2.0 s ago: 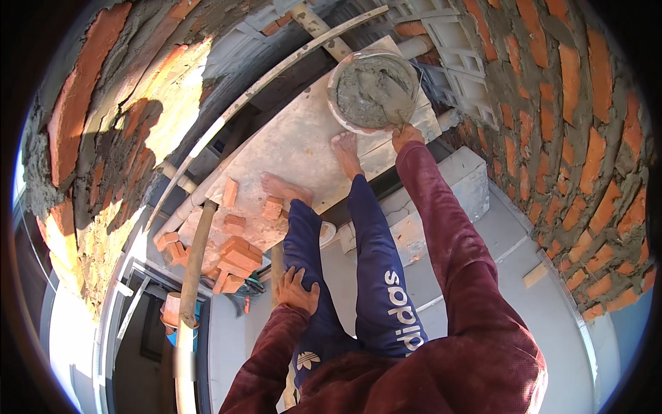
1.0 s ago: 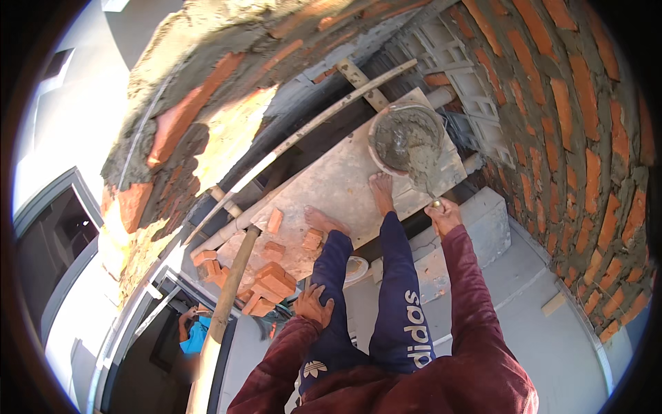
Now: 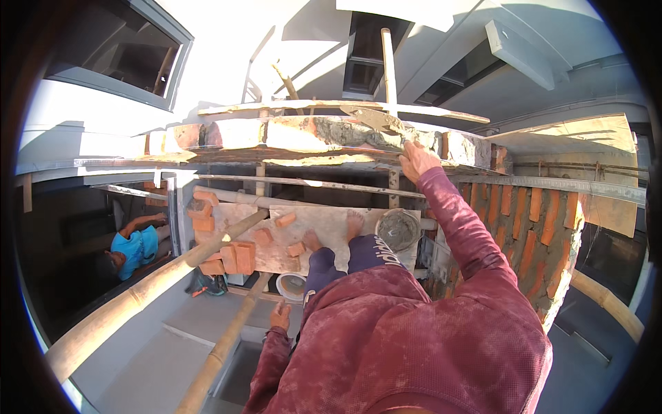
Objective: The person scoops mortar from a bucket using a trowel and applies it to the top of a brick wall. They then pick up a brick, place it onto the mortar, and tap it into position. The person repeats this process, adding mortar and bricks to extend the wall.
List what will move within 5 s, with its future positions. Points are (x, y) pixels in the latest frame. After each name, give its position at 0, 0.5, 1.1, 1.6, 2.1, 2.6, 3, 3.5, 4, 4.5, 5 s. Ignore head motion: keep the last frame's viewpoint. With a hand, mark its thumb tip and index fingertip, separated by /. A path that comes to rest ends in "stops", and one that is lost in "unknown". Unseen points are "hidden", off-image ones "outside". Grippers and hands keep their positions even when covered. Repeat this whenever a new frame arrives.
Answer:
metal trowel with wooden handle: (379, 122) (389, 138) (389, 134) (366, 157) (415, 174) (438, 219) (436, 249) (437, 259) (438, 269) (412, 258) (416, 276)
orange clay brick: (245, 258) (245, 258) (245, 258) (245, 258) (245, 258) (245, 258) (245, 258) (246, 252) (273, 269) (365, 153) (416, 136)
left hand: (288, 305)/(282, 299) (288, 293)/(283, 286) (286, 289)/(283, 284) (279, 302)/(275, 295) (281, 298)/(276, 289) (297, 294)/(293, 287) (271, 287)/(263, 281) (253, 262)/(234, 257) (265, 273)/(277, 270) (353, 182)/(368, 130) (405, 158)/(424, 122)
right hand: (402, 158)/(404, 152) (416, 144)/(421, 143) (419, 144)/(422, 143) (382, 181)/(387, 178) (429, 201)/(433, 201) (439, 245)/(444, 247) (438, 273)/(444, 272) (339, 229)/(347, 210) (438, 296)/(442, 299) (402, 280)/(405, 284) (404, 297)/(407, 298)

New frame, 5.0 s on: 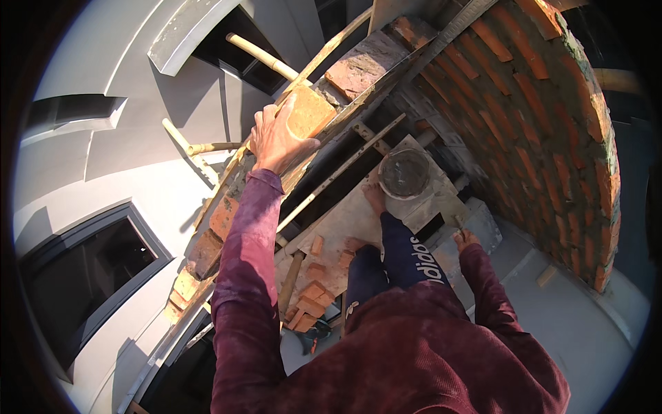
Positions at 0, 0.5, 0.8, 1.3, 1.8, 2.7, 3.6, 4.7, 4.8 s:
metal trowel with wooden handle: (451, 205) (438, 168) (380, 98) (289, 102) (280, 113) (283, 113) (282, 113) (251, 139) (242, 152)
orange clay brick: (300, 118) (305, 118) (301, 121) (299, 125) (293, 134) (292, 134) (292, 134) (278, 145) (276, 149)
left hand: (313, 146)/(292, 98) (319, 148)/(299, 98) (300, 153)/(271, 113) (295, 150)/(265, 120) (276, 148)/(258, 138) (275, 148)/(258, 140) (274, 147)/(260, 140) (338, 151)/(309, 132) (338, 151)/(308, 132)
right hand: (454, 235)/(460, 232) (445, 223)/(450, 209) (408, 179)/(414, 146) (332, 154)/(332, 136) (318, 163)/(317, 141) (322, 157)/(324, 140) (323, 155)/(325, 135) (300, 134)/(293, 126) (290, 147)/(282, 138)

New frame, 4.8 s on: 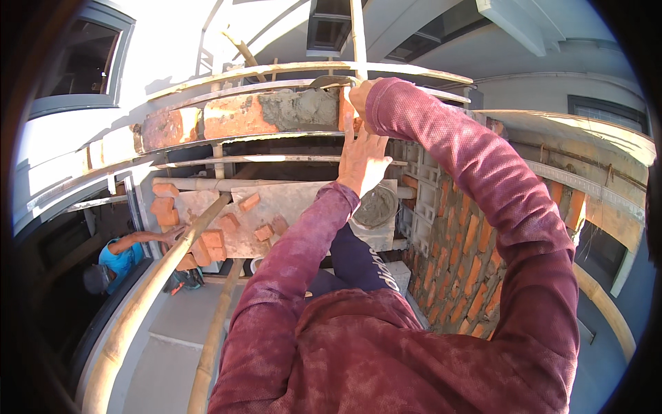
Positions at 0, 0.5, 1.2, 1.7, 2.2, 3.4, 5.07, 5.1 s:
metal trowel with wooden handle: (333, 82) (340, 147) (454, 166) (392, 240) (376, 209) (366, 210) (292, 113) (281, 106)
orange clay brick: (352, 109) (383, 110) stops
left hand: (391, 159)/(388, 125) (308, 269)/(303, 251) (276, 294)/(275, 277) (275, 298)/(264, 269) (273, 287)/(267, 270) (273, 284)/(268, 269) (240, 306)/(234, 299) (246, 313)/(240, 306)
right hand: (380, 125)/(375, 109) (385, 186)/(387, 172) (465, 203)/(467, 195) (391, 263)/(399, 260) (376, 227)/(382, 223) (358, 220)/(358, 222) (344, 140)/(339, 131) (337, 132)/(332, 122)

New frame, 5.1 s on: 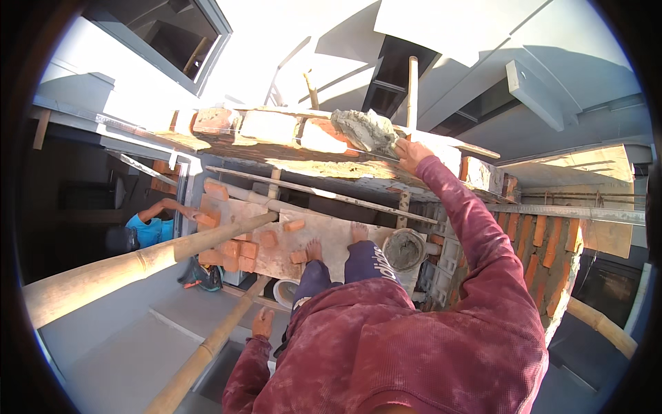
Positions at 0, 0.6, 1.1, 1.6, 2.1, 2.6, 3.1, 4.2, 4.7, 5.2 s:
metal trowel with wooden handle: (368, 132) (379, 137) (367, 132) (396, 147) (363, 157) (391, 168) (422, 132) (407, 253) (407, 257) (398, 251)
left hand: (271, 308)/(265, 303) (297, 311)/(294, 308) (298, 303)/(295, 300) (300, 296)/(297, 291) (287, 300)/(283, 296) (300, 300)/(297, 297) (318, 313)/(318, 300) (321, 304)/(318, 291) (319, 300)/(316, 287) (313, 296)/(311, 284)
right hand: (402, 160)/(399, 152) (406, 153)/(409, 155) (398, 148)/(396, 146) (426, 163)/(424, 159) (383, 185)/(386, 179) (429, 201)/(426, 181) (439, 156)/(438, 149) (407, 274)/(412, 269) (404, 273)/(408, 276) (385, 258)/(386, 261)

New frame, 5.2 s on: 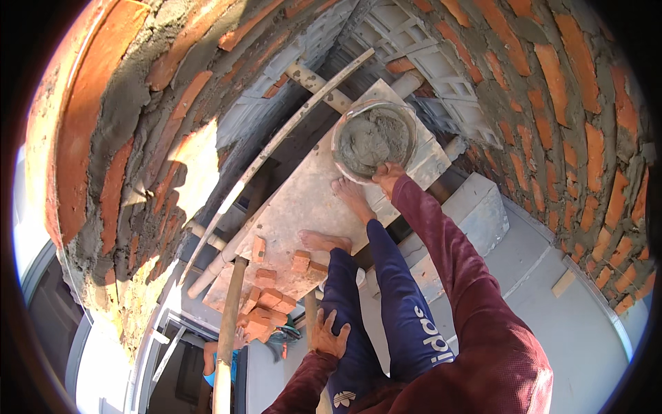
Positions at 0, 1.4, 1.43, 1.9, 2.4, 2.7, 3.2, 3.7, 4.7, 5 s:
metal trowel with wooden handle: (376, 145) (314, 323) (280, 335) (81, 291) (73, 285) (93, 298) (94, 289) (85, 391) (387, 150) (376, 145)
left hand: (348, 328)/(333, 313) (292, 362)/(276, 348) (289, 365)/(272, 351) (361, 376)/(356, 368) (376, 360)/(373, 348) (376, 366)/(368, 357) (368, 377)/(361, 365) (355, 346)/(340, 329) (351, 338)/(335, 323) (348, 340)/(331, 323)
right hand: (373, 175)/(378, 173) (436, 357)/(435, 344) (425, 368)/(421, 354) (106, 291)/(94, 273) (83, 285)/(85, 266) (81, 283)/(88, 269) (79, 272)/(80, 251) unknown

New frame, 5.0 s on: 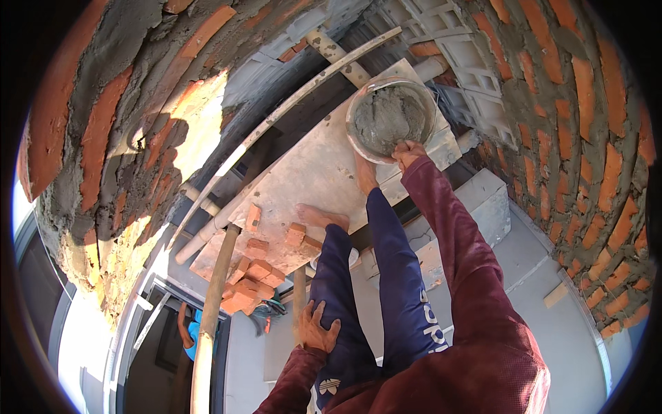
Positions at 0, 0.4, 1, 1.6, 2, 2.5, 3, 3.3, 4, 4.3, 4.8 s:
metal trowel with wooden handle: (391, 124) (395, 125) (267, 339) (81, 256) (57, 272) (73, 274) (61, 268) (33, 243) (96, 221) (101, 224) (421, 94)
left hand: (338, 323)/(322, 304) (328, 324)/(314, 304) outside/(227, 410) outside outside outside outside outside outside outside outside/(236, 413)
right hand: (394, 154)/(396, 149) (400, 176)/(401, 169) (411, 398)/(400, 377) (92, 253)/(78, 239) (58, 286)/(58, 254) (53, 262)/(57, 240) (64, 259)/(56, 247) unknown

